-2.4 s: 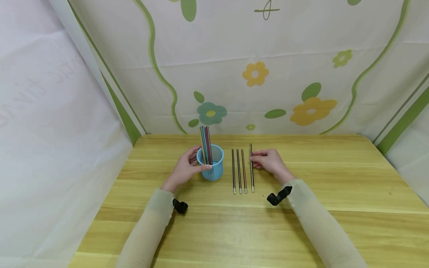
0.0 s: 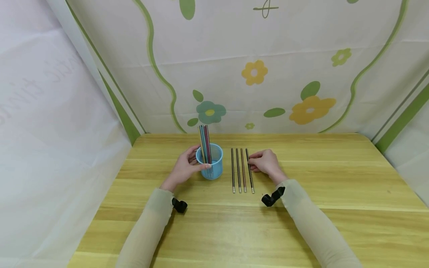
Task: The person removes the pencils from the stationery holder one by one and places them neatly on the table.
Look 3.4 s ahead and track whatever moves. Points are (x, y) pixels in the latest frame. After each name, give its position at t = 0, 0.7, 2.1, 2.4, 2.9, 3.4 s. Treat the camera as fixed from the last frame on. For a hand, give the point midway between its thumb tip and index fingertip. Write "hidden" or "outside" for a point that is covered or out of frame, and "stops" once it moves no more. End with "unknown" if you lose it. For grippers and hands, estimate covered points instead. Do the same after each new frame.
right hand: (249, 160) (249, 159) (242, 145) (236, 146) (224, 144) unknown

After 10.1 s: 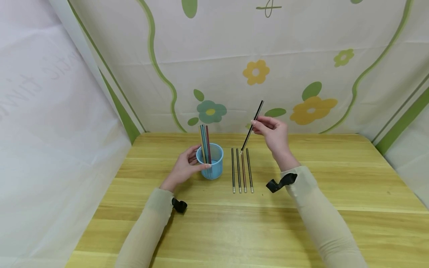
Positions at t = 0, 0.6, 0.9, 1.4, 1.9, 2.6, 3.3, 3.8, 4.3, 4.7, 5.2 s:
black and white striped pencil: (252, 127) (256, 129) (258, 130) (262, 132) (263, 137) (262, 145) (259, 155) (259, 161) (258, 164) (258, 167) (258, 168)
right hand: (254, 119) (258, 121) (261, 122) (264, 124) (265, 129) (264, 135) (259, 145) (258, 151) (258, 155) stops

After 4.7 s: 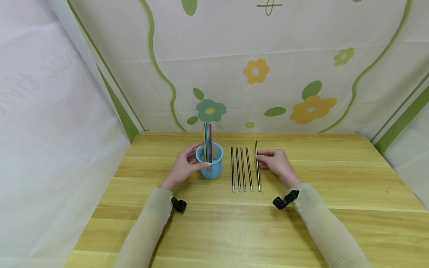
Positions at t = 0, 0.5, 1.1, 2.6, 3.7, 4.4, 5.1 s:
right hand: (257, 156) (256, 156) (256, 158) (255, 160) (255, 159) (254, 149) (237, 141)

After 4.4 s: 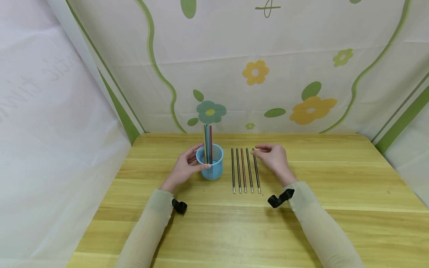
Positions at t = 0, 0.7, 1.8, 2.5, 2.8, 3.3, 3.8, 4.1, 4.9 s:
right hand: (254, 150) (237, 143) (211, 141) (209, 143) (209, 143) (210, 143) (212, 139) (212, 138) (214, 136)

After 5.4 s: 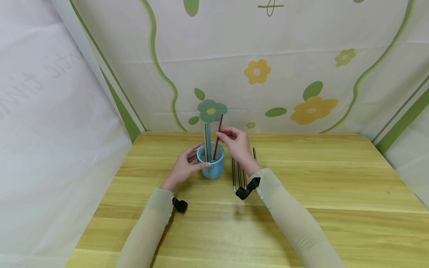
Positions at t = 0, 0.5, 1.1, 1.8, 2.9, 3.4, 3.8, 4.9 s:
red pencil: (218, 138) (221, 135) (226, 132) (242, 128) (260, 127) (265, 130) (268, 134) (270, 147)
right hand: (218, 132) (221, 128) (229, 124) (244, 120) (263, 120) (268, 123) (271, 126) (272, 138)

